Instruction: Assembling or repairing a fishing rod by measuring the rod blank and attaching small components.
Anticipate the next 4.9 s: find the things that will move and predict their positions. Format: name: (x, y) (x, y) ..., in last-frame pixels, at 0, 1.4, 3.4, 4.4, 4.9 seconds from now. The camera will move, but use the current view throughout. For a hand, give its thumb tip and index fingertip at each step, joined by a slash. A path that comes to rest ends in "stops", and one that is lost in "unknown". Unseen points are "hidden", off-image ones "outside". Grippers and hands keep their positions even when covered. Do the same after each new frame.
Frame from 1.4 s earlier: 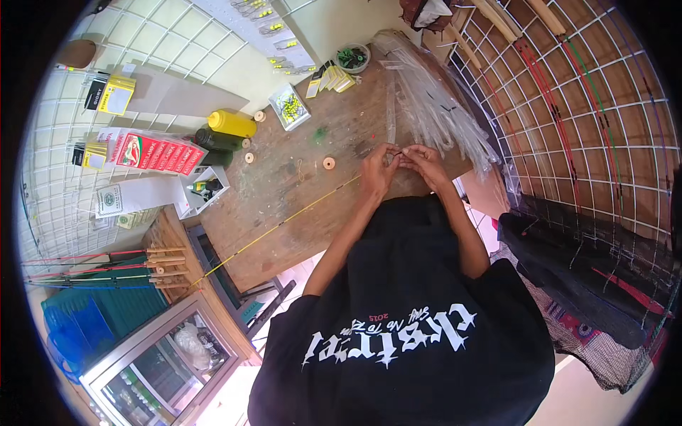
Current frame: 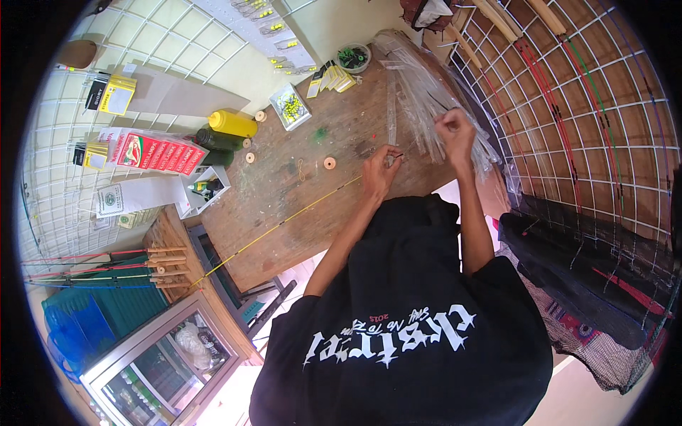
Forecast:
left hand: (401, 158)/(397, 150) (366, 192)/(364, 184) (376, 143)/(367, 138) (344, 163)/(343, 158) (349, 168)/(345, 165)
right hand: (438, 122)/(445, 122) (369, 186)/(370, 173) (398, 146)/(397, 147) (374, 162)/(377, 161) (366, 167)/(370, 163)

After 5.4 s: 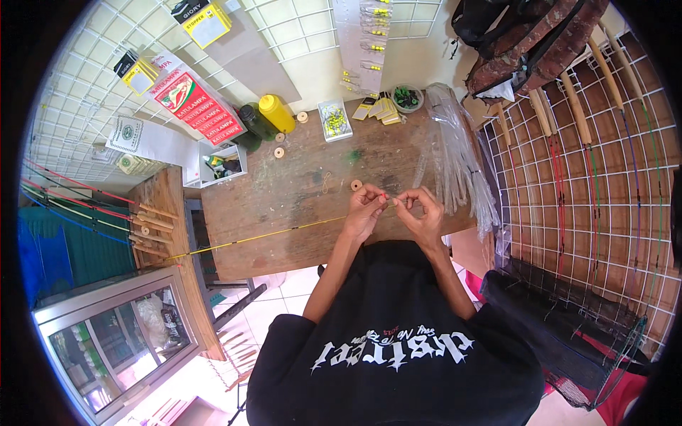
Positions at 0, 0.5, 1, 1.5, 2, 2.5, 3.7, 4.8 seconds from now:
left hand: (382, 196)/(378, 194) (384, 197)/(380, 194) (385, 200)/(381, 196) (386, 199)/(381, 196) (385, 200)/(381, 196) (388, 201)/(384, 192) (375, 186)/(370, 186) (372, 166)/(374, 170)

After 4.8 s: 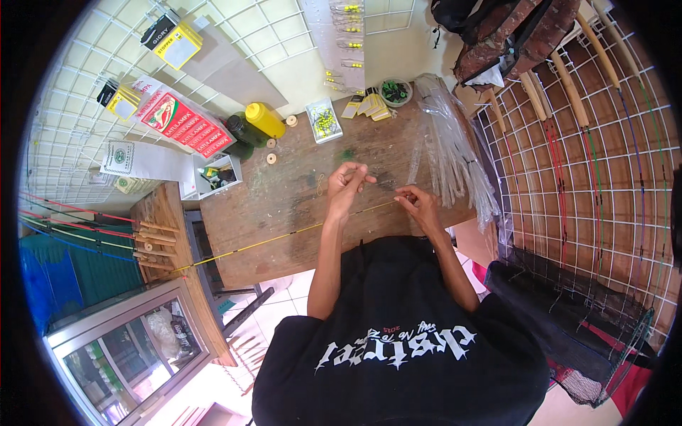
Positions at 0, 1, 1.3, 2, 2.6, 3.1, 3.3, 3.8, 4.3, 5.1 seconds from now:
left hand: (364, 165)/(366, 168) (389, 173)/(388, 175) (408, 181)/(402, 183) (410, 185)/(406, 189) (411, 183)/(408, 183) (411, 181)/(409, 182) (408, 181)/(405, 183) (409, 185)/(405, 181) stops
right hand: (398, 200)/(398, 190) (406, 198)/(404, 191) (409, 198)/(407, 189) (411, 197)/(411, 193) stops

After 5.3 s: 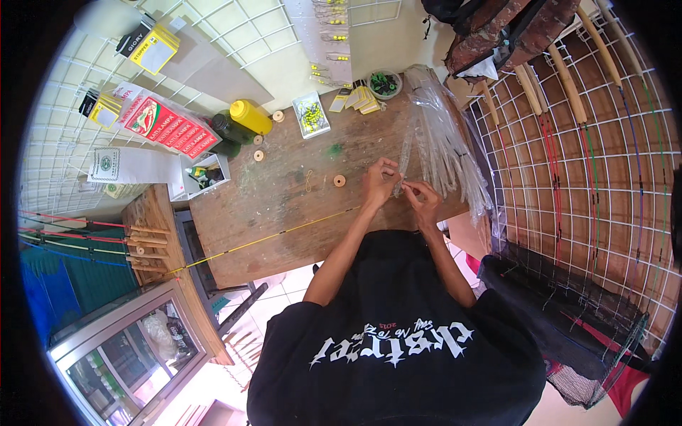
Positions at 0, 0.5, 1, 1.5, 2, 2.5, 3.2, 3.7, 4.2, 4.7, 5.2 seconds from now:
left hand: (401, 176)/(394, 168) (404, 165)/(398, 159) (405, 166)/(402, 165) (411, 173)/(409, 176) (412, 167)/(406, 173) (409, 156)/(403, 163) (415, 156)/(408, 162) (419, 153)/(412, 159) (388, 153)/(384, 158) (364, 177)/(362, 182) (343, 194)/(344, 197)
right hand: (406, 189)/(407, 182) (407, 183)/(408, 181) (413, 182)/(417, 178) (416, 182)/(418, 178) (415, 182)/(418, 179) (415, 183)/(416, 182) (417, 188)/(418, 187) (423, 190)/(423, 190) (420, 191)/(420, 191) (411, 193)/(413, 184) (357, 201)/(357, 197)

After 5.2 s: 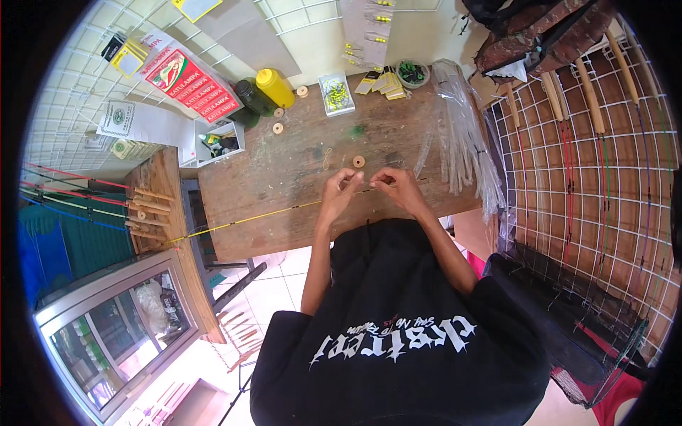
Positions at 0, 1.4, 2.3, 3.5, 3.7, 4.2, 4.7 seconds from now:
thin yellow fishing rod: (295, 207) (292, 210) (289, 212) (279, 208) stops
left hand: (361, 175)/(361, 179) (329, 190)/(323, 195) (317, 193)/(313, 198) (354, 193)/(352, 188) stops

